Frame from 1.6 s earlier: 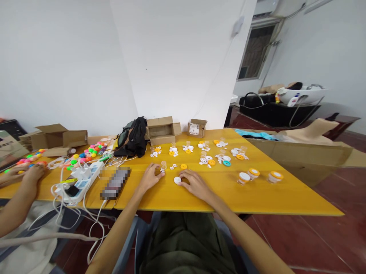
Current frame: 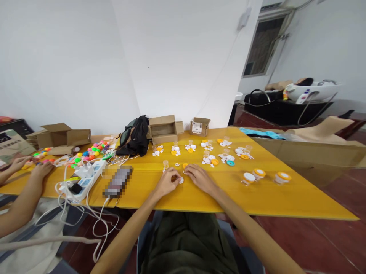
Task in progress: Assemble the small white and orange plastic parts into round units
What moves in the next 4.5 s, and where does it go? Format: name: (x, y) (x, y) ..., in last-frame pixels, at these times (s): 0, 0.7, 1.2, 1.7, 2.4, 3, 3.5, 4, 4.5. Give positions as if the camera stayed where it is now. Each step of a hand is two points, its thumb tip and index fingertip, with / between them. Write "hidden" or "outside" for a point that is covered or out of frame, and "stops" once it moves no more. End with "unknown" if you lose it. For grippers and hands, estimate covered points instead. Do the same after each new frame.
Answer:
orange round plastic cap: (185, 165) (185, 165) (186, 166) (183, 171) (180, 176) stops
left hand: (179, 179)/(181, 181) (180, 183)/(180, 178) (180, 183)/(180, 177) (182, 181)/(180, 174) (183, 181)/(179, 173) (183, 182)/(180, 174) stops
right hand: (185, 171)/(182, 175) (189, 167)/(180, 164) (187, 168)/(184, 165) (183, 175)/(179, 171) (182, 178)/(177, 179) (182, 179)/(177, 183) (183, 179)/(177, 183) (184, 180)/(176, 176) (184, 179)/(178, 181)

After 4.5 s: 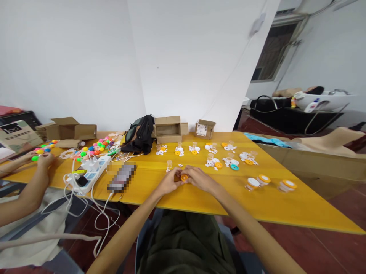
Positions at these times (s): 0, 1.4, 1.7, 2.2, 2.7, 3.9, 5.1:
right hand: (187, 180)/(180, 181) (183, 181)/(181, 179) (180, 179)/(180, 176) (177, 175)/(182, 178) (182, 177)/(180, 176) (189, 170)/(186, 173) (188, 169)/(187, 169)

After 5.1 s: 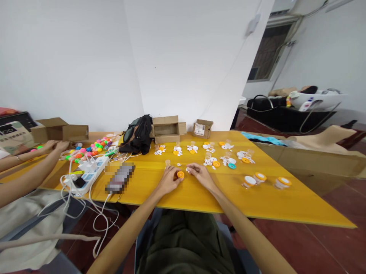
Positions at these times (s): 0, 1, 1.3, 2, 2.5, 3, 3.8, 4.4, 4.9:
small white plastic wheel: (188, 170) (188, 170) (187, 170) (186, 169) (183, 160) (185, 159) stops
small white plastic gear: (166, 170) (166, 170) (166, 170) (167, 171) (177, 157) (182, 158) (184, 158) hidden hidden
left hand: (181, 178)/(182, 174) (172, 174)/(175, 167) (164, 172)/(167, 166) (167, 172)/(170, 168) (181, 157)/(178, 157) (185, 156)/(185, 157) (188, 158)/(185, 157) stops
right hand: (186, 169)/(185, 169) (187, 169)/(184, 171) (187, 170)/(182, 171) (185, 169)/(182, 172) (182, 160)/(182, 160) (185, 158)/(184, 158) (185, 158)/(186, 159) stops

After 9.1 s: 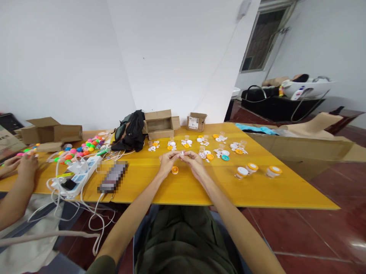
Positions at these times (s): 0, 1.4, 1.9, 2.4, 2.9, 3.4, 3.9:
left hand: (183, 154)/(184, 154) (173, 160)/(177, 159) (179, 157)/(182, 156) (178, 155)/(181, 154) (180, 155)/(185, 155) stops

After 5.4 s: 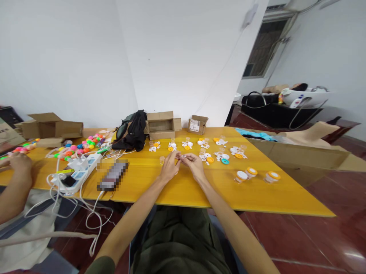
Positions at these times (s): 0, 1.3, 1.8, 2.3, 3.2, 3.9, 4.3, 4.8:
left hand: (179, 160)/(182, 154) (180, 160)/(183, 152) (180, 159)/(183, 152) (180, 158)/(184, 156) (179, 155)/(181, 157) (181, 153)/(181, 157) stops

